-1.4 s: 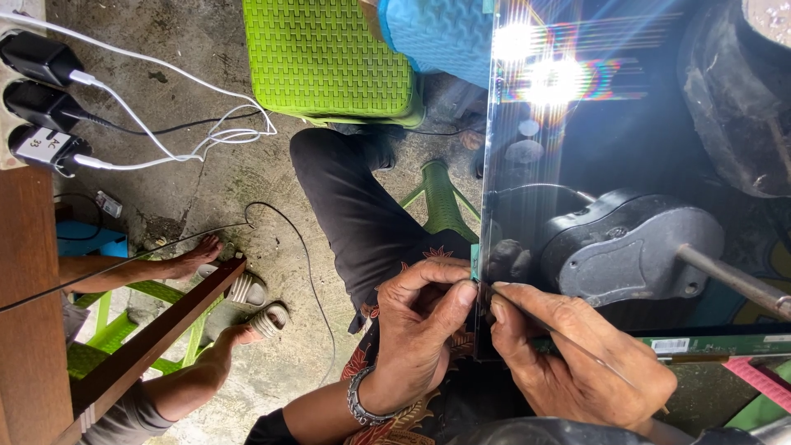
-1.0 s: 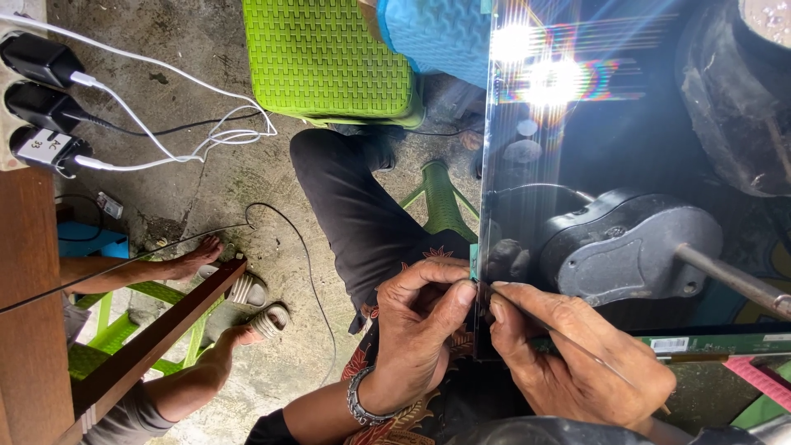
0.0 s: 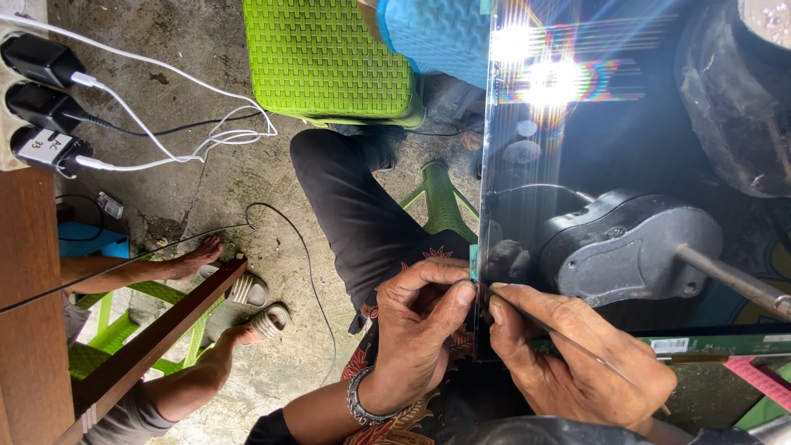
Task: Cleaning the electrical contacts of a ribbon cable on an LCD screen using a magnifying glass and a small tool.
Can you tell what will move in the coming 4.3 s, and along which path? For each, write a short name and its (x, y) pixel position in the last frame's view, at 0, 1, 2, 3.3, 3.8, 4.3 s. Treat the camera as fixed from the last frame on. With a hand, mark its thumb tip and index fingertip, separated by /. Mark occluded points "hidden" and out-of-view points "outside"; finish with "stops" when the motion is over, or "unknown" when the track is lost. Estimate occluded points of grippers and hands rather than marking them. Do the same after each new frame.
thin metal scraping tool: (564, 337) (566, 339) (584, 339) (564, 336) stops
right hand: (494, 304)/(505, 283) (496, 322)/(507, 280) (518, 335)/(525, 304) (495, 308)/(504, 284) stops

